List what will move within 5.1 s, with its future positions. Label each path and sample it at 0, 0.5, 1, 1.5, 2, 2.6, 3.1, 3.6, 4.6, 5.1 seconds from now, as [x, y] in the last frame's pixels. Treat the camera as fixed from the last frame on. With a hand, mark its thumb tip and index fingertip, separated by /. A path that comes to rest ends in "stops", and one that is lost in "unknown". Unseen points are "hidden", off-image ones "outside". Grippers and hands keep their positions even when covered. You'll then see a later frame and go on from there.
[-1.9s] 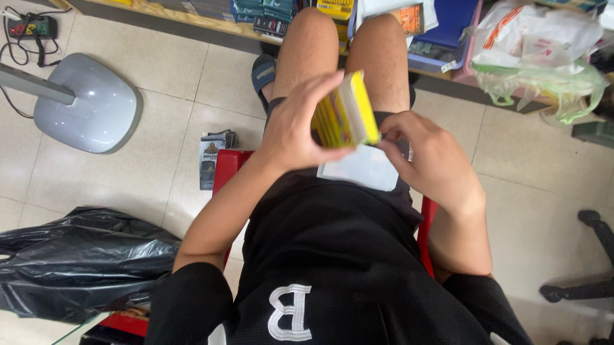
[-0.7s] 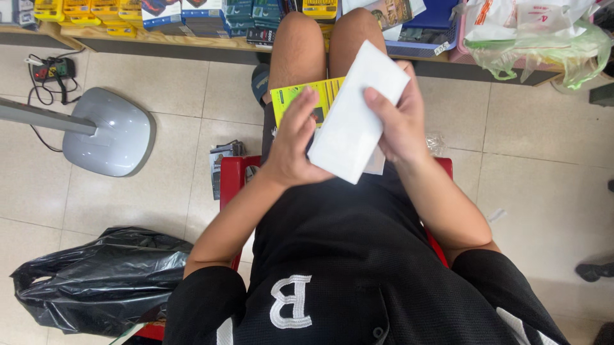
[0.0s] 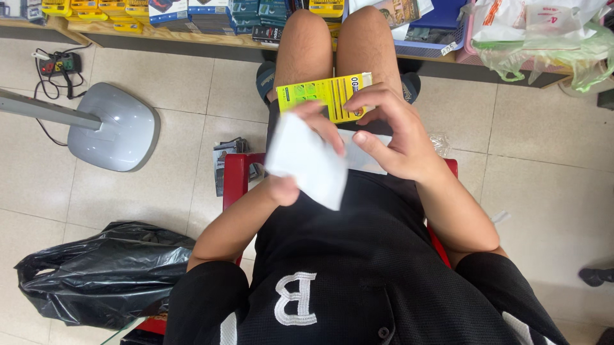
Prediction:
yellow screen protector box: [324, 99] [324, 99] [324, 99] [324, 99] [324, 99] [324, 99] [324, 99] [324, 99] [334, 96] [347, 100]
white paper sleeve: [307, 161] [326, 146] [336, 174] [320, 124] [304, 118] [281, 116] [338, 136] [339, 140] [398, 97] [406, 90]
frosted screen protector: hidden hidden hidden [485, 106] [335, 137] [318, 133] [377, 123] [466, 121] hidden hidden
left hand: [297, 179]/[313, 106] [223, 194]/[314, 126] [342, 207]/[366, 172] [329, 150]/[353, 123] [296, 129]/[360, 117] [287, 129]/[329, 113] [339, 146]/[358, 128] [336, 143]/[341, 131] [352, 116]/[356, 89] [351, 133]/[345, 68]
right hand: [359, 132]/[357, 106] [380, 115]/[378, 110] [353, 162]/[370, 149] [552, 86]/[548, 85] [359, 150]/[366, 124] [341, 199]/[307, 155] [396, 116]/[402, 94] [490, 119]/[521, 107] [410, 102]/[426, 90] [422, 95]/[448, 92]

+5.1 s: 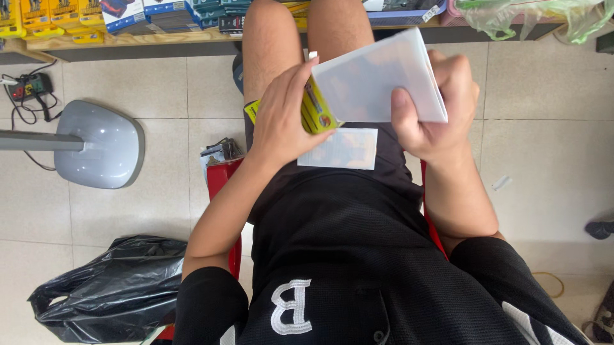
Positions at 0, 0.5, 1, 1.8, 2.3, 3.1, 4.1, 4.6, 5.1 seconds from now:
yellow screen protector box: [312, 108] [256, 157] [269, 155] [322, 89] [287, 115] [290, 164] stops
white paper sleeve: [379, 81] [338, 145] [297, 151] hidden hidden hidden hidden hidden hidden
white paper sleeve: [338, 149] [338, 149] [338, 149] [332, 166] [360, 118] [301, 143] [323, 160] [299, 166] [246, 126]
tiger-print screen protector: hidden hidden hidden hidden hidden hidden [355, 176] [334, 172] [296, 143]
left hand: [331, 130]/[311, 64] [310, 162]/[263, 123] [318, 159]/[269, 118] [347, 122]/[354, 40] [347, 139]/[355, 86] [303, 175]/[297, 99] [318, 185]/[356, 134] [304, 184]/[350, 123] [254, 142]/[319, 121]
right hand: [396, 87]/[423, 81] [360, 153]/[391, 139] [316, 203]/[323, 168] [328, 173]/[331, 161] [359, 109]/[376, 54] [392, 114]/[381, 89] [389, 131]/[392, 126] [371, 193]/[360, 136] [341, 258]/[302, 224]

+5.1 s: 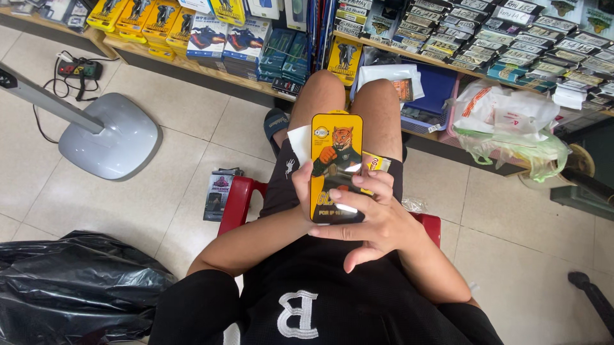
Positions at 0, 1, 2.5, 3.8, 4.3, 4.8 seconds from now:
yellow screen protector box: [369, 171] [369, 171] [369, 171] [370, 141] [387, 144] [338, 130]
white paper sleeve: [300, 144] [348, 187] [352, 176] [417, 190] [446, 201] [394, 211]
tiger-print screen protector: [337, 168] [375, 195] [445, 189] hidden hidden hidden
left hand: [301, 158]/[357, 159] [349, 195]/[377, 183] [359, 180]/[355, 169] [370, 193]/[381, 165] [361, 202]/[381, 145] [346, 196]/[337, 159]
right hand: [345, 277]/[321, 235] [388, 183]/[395, 161] [479, 204]/[493, 191] [431, 196]/[444, 196] [470, 215]/[494, 207] [406, 225]/[449, 229]

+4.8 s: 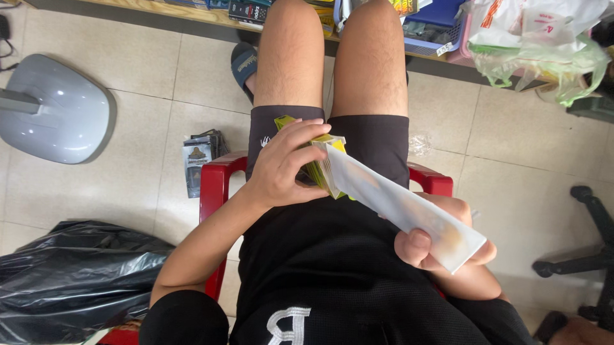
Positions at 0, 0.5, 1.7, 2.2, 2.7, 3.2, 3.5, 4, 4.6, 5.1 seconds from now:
yellow screen protector box: [319, 158] [322, 156] [337, 159] [340, 164] [341, 168] [340, 168] [332, 170] [323, 168] [318, 168] [307, 165]
white paper sleeve: [403, 206] [420, 196] hidden hidden hidden hidden hidden hidden hidden hidden
left hand: [342, 184]/[324, 149] [346, 185]/[338, 123] [358, 181]/[343, 111] [359, 185]/[359, 126] [356, 192]/[354, 135] [350, 197]/[347, 161] [352, 200]/[337, 164] [349, 195]/[335, 147] [337, 204]/[328, 153] [328, 192]/[310, 137]
right hand: [420, 227]/[474, 227] [427, 211]/[487, 183] [368, 168]/[375, 136] [362, 165]/[385, 135] [359, 162]/[379, 130] [351, 192]/[369, 150] [342, 207]/[346, 160] [324, 208]/[337, 147] [320, 200]/[332, 159] [322, 203]/[322, 181]

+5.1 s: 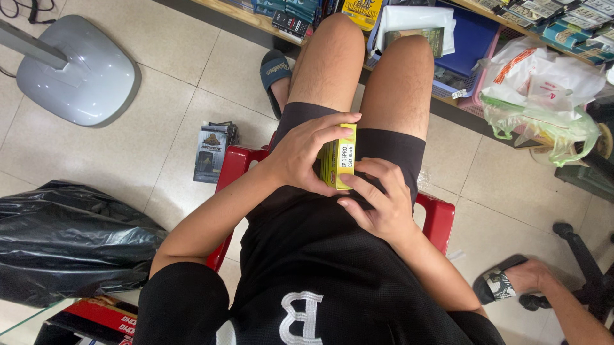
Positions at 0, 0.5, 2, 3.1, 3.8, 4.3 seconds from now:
yellow screen protector box: [339, 158] [237, 75] [205, 152] stops
left hand: [347, 191]/[347, 134] [260, 92]/[211, 42] [381, 60]/[381, 13] [371, 60]/[364, 16] [368, 64]/[363, 21] [371, 63]/[369, 24]
right hand: [339, 200]/[346, 177] [335, 209]/[345, 167] outside outside outside outside

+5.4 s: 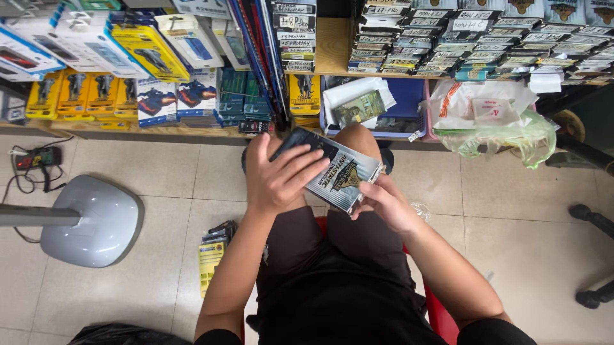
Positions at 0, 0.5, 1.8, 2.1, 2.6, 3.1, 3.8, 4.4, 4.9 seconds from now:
silver and black anti-static box: [328, 168] [330, 242] [319, 269] [326, 280] [325, 301] [305, 278] [390, 259] [321, 320] [240, 261]
stack of white sleeved protectors: hidden hidden hidden hidden hidden hidden hidden [359, 250] [381, 238]
left hand: [314, 174]/[322, 160] [316, 252]/[309, 230] [312, 279]/[304, 261] [309, 284]/[310, 270] [307, 311]/[306, 296] [292, 282]/[285, 270] [379, 333]/outside outside/[277, 262] [204, 306]/[190, 225]
right hand: [368, 181]/[349, 182] [374, 245]/[377, 229] [349, 272]/[363, 256] [363, 285]/[377, 273] [361, 299]/[370, 290] [357, 285]/[376, 300] [391, 224]/[363, 222] [370, 238]/[336, 215] [396, 227]/[395, 217]

